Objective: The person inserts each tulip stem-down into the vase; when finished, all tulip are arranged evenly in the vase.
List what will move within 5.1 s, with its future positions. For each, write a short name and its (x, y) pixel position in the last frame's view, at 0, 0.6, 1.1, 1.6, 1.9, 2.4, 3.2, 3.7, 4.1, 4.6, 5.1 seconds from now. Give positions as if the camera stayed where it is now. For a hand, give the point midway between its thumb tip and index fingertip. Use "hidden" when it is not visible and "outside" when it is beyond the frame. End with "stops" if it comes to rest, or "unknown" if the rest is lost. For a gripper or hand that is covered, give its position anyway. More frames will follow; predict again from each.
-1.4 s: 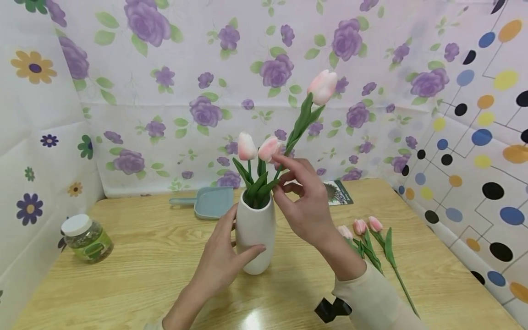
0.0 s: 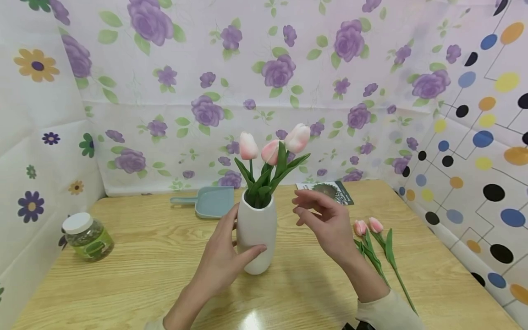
pale pink tulip: (280, 171) (280, 172) (279, 172) (279, 165) (278, 160) (283, 151) (283, 167) stops
right hand: (292, 201) (274, 190) (270, 189) (271, 184) (270, 180) (274, 173) (280, 195) (318, 212) (329, 223) (350, 233) (363, 250)

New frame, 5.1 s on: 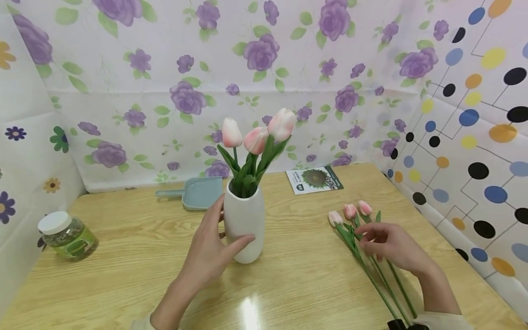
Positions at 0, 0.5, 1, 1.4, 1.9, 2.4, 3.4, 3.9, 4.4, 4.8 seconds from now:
pale pink tulip: (357, 256) (357, 256) (360, 258) (358, 259) (350, 258) (351, 251) (344, 240) (336, 219) (325, 199) (322, 182)
right hand: (352, 235) (354, 250) (348, 256) (347, 258) (340, 252) (338, 243) (336, 233) (328, 219) (316, 201) (311, 187)

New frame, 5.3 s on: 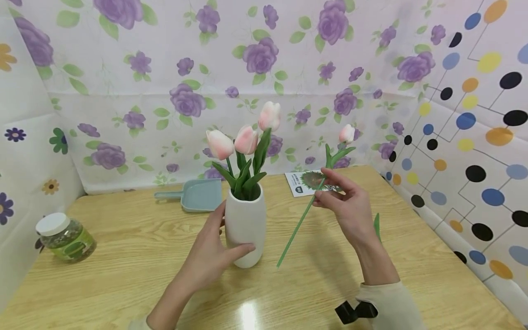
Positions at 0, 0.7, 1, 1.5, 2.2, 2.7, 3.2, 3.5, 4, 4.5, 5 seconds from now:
pale pink tulip: (326, 174) (337, 163) (345, 148) (348, 130) (346, 129) (339, 123) (315, 116) (296, 132) (281, 149) (271, 158) (258, 177)
right hand: (313, 182) (322, 169) (327, 154) (329, 133) (325, 134) (315, 134) (292, 138) (277, 155) (264, 174) (258, 189) (266, 198)

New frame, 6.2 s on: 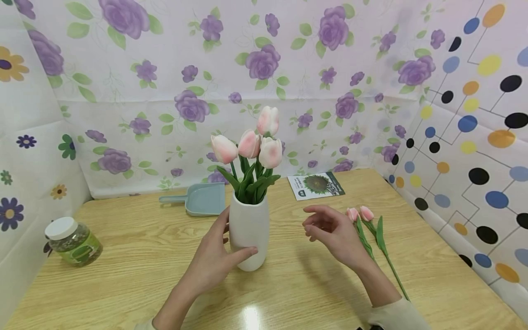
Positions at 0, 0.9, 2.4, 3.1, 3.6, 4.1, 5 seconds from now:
deeper pink tulip: (367, 247) (367, 247) (370, 252) (362, 249) (355, 239) (356, 233) (356, 231)
right hand: (301, 217) (347, 219) (357, 250) (349, 248) (346, 238) (347, 234) (346, 227)

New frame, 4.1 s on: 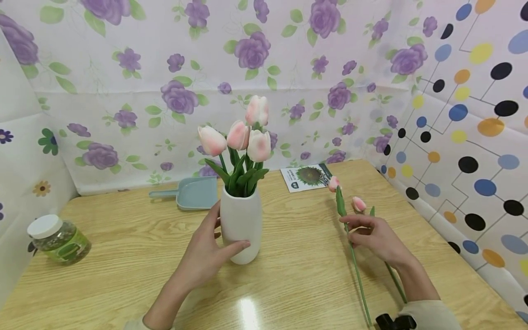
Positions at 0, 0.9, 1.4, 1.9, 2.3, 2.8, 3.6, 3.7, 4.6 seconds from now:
deeper pink tulip: (346, 226) (347, 224) (347, 219) (354, 216) (354, 215) (349, 214) (338, 198) (334, 196) (321, 176)
right hand: (339, 225) (339, 219) (337, 217) (344, 214) (344, 212) (338, 212) (325, 201) (322, 199) (309, 184)

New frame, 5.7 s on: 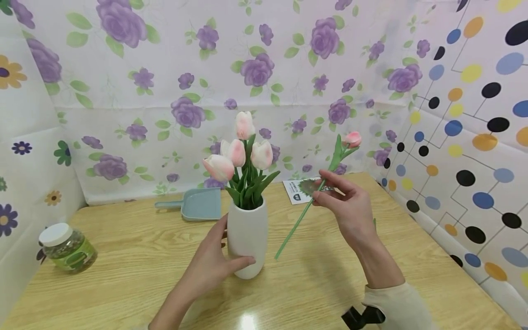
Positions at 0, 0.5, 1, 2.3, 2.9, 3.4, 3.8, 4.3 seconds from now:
deeper pink tulip: (326, 179) (332, 164) (340, 151) (314, 149) (300, 154) (296, 162) (284, 165) (276, 182)
right hand: (312, 183) (316, 166) (321, 153) (289, 168) (277, 175) (271, 184) (264, 189) (263, 205)

